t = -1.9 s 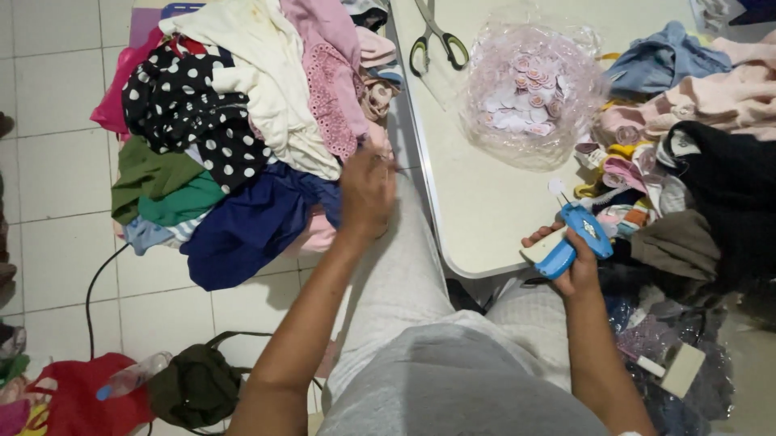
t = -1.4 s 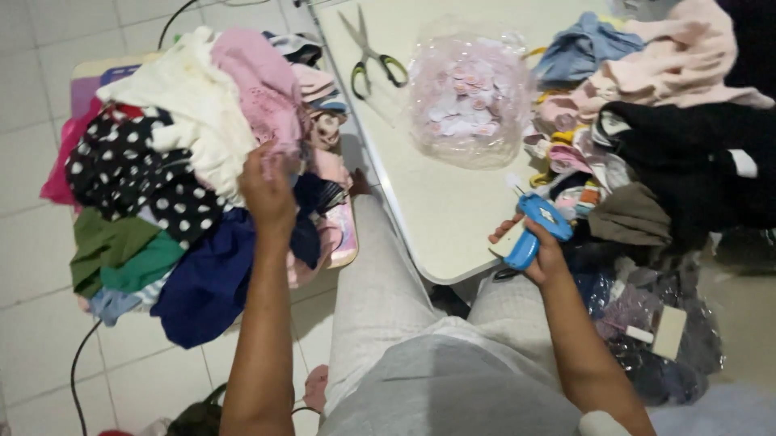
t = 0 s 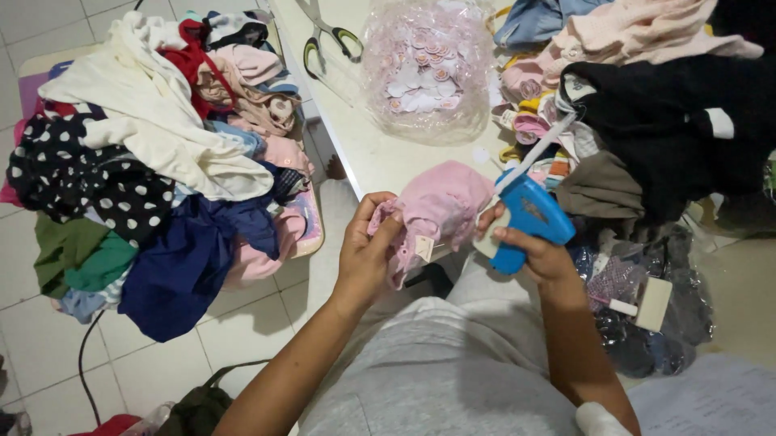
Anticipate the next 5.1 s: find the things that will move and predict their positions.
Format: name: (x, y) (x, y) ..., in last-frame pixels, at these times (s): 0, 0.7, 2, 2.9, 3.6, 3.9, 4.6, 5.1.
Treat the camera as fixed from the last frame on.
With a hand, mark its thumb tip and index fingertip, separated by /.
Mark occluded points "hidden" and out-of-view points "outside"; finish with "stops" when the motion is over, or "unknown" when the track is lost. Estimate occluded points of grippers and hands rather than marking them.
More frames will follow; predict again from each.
blue tagging gun: (526, 218) (490, 240) (494, 245) (486, 244) (561, 238) (556, 247) (490, 254) (551, 242)
pink knitted garment with eyelet trim: (434, 212) (432, 221) (440, 207) (434, 221) (465, 230) (464, 235) (445, 226) (453, 235)
left hand: (400, 213)/(399, 203) (432, 232)/(429, 221) (466, 266)/(469, 254) (448, 260)/(454, 254) (403, 188)/(411, 179) (378, 173)/(369, 144) (448, 263)/(446, 254) (440, 251)/(441, 244)
right hand: (494, 234)/(496, 215) (452, 264)/(464, 216) (463, 261)/(471, 241) (451, 262)/(460, 238) (534, 235)/(530, 218) (526, 247)/(526, 227) (454, 267)/(465, 242) (513, 246)/(517, 220)

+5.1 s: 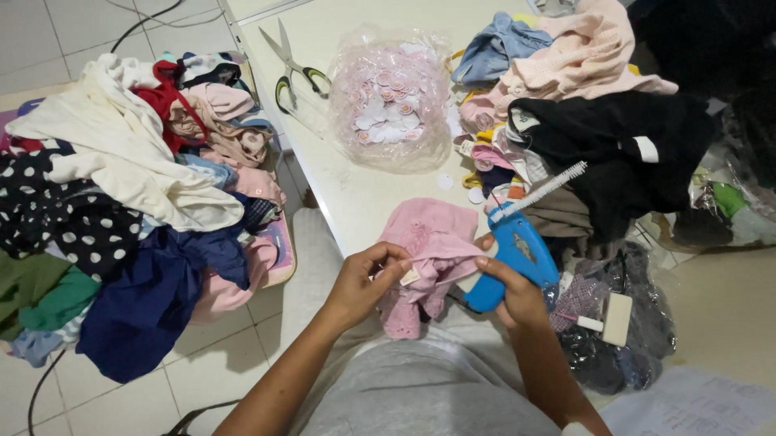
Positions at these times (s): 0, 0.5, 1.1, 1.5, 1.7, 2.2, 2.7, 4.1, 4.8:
blue tagging gun: (518, 256) (517, 280) (495, 297) (515, 286) (509, 284) (488, 320) (453, 324) (457, 318) (449, 324)
pink knitted garment with eyelet trim: (424, 252) (418, 269) (399, 307) (422, 307) (419, 306) (404, 308) (398, 304) (398, 310) (401, 311)
left hand: (411, 267)/(413, 261) (410, 289)/(413, 278) (433, 328)/(448, 304) (400, 318)/(404, 305) (396, 303)/(404, 296) (389, 296)/(395, 282) (387, 297)/(396, 280) (399, 294)/(403, 286) (392, 291)/(404, 289)
right hand: (482, 261)/(485, 236) (474, 288)/(484, 273) (454, 305)/(463, 281) (478, 290)/(481, 261) (469, 288)/(477, 261) (452, 340)/(450, 326) (424, 349)/(424, 340) (423, 339)/(420, 329) (415, 346)/(416, 341)

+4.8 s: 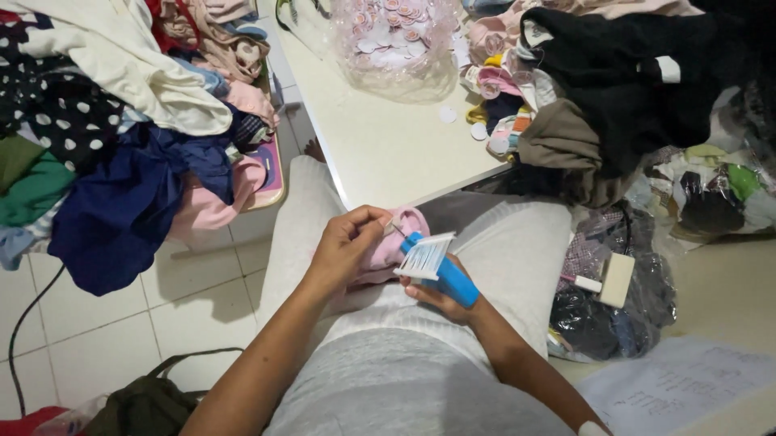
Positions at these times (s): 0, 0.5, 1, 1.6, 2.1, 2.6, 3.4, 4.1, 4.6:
pink knitted garment with eyelet trim: (390, 245) (387, 241) (392, 237) (374, 234) (371, 233) (369, 236) (355, 241) stops
left hand: (382, 222)/(396, 222) (400, 236)/(403, 237) (398, 234)/(397, 220) (405, 241)/(408, 235) (409, 239)/(411, 226) (403, 235)/(407, 230) (409, 240)/(406, 229) (409, 241)/(411, 233) (411, 241)/(413, 233)
right hand: (403, 291)/(405, 287) (407, 290)/(405, 283) (415, 267)/(415, 259) (408, 276)/(409, 270) (410, 269)/(415, 260) (408, 273)/(408, 261) (435, 257)/(415, 258) (430, 265)/(420, 265) (434, 266)/(422, 270)

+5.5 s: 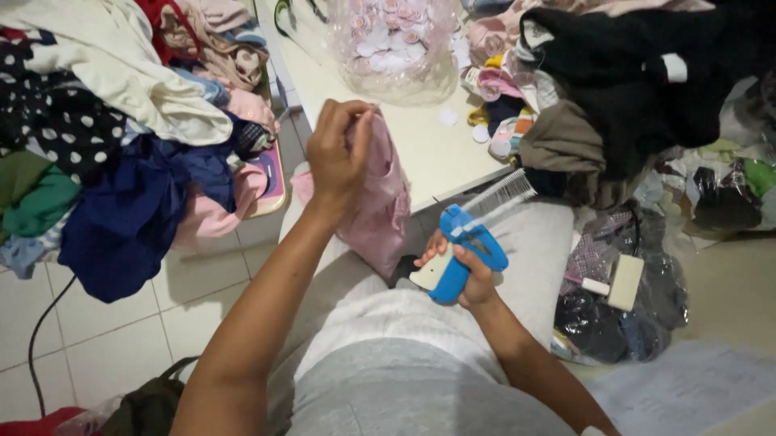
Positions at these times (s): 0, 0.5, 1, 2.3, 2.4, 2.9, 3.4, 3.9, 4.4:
blue tagging gun: (463, 248) (484, 234) (488, 231) (424, 282) (424, 273) (413, 268) (424, 259) stops
pink knitted garment with eyelet trim: (373, 194) (388, 172) (370, 161) stops
small round paper tag: hidden hidden hidden (379, 235) (374, 227) (366, 214) (375, 213) stops
left hand: (372, 117)/(372, 114) (393, 149)/(389, 129) (368, 56)/(372, 34) (377, 241)/(381, 222) (373, 232)/(373, 213) (366, 216)/(356, 207) (372, 216)/(367, 206) (375, 216)/(369, 205) (368, 216)/(367, 206)
right hand: (458, 245)/(443, 251) (481, 229)/(464, 237) (483, 229)/(468, 227) (405, 276)/(398, 279) (395, 276)/(396, 271) (382, 282)/(380, 276) (399, 264)/(392, 264) (401, 262)/(392, 260) (404, 258)/(397, 256)

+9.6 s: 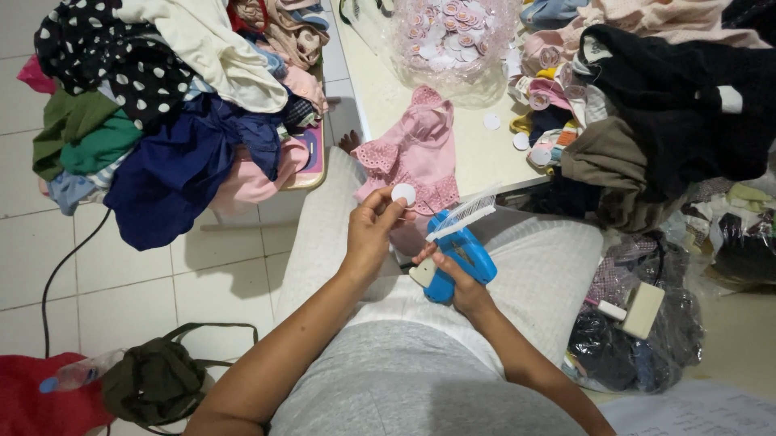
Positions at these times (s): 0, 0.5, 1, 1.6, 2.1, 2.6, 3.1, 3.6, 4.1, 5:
small round paper tag: (404, 194) (403, 199) (404, 198) (406, 200) (407, 203) (403, 209) (407, 207) (409, 206) (408, 206) (404, 209)
right hand: (439, 256)/(428, 254) (438, 256)/(427, 254) (437, 255)/(427, 254) (438, 257)/(427, 254) (434, 257)/(424, 255) (431, 258)/(424, 256) (433, 259)/(426, 258) (430, 261)/(424, 260) (414, 261)/(413, 260) (421, 258)/(416, 262)

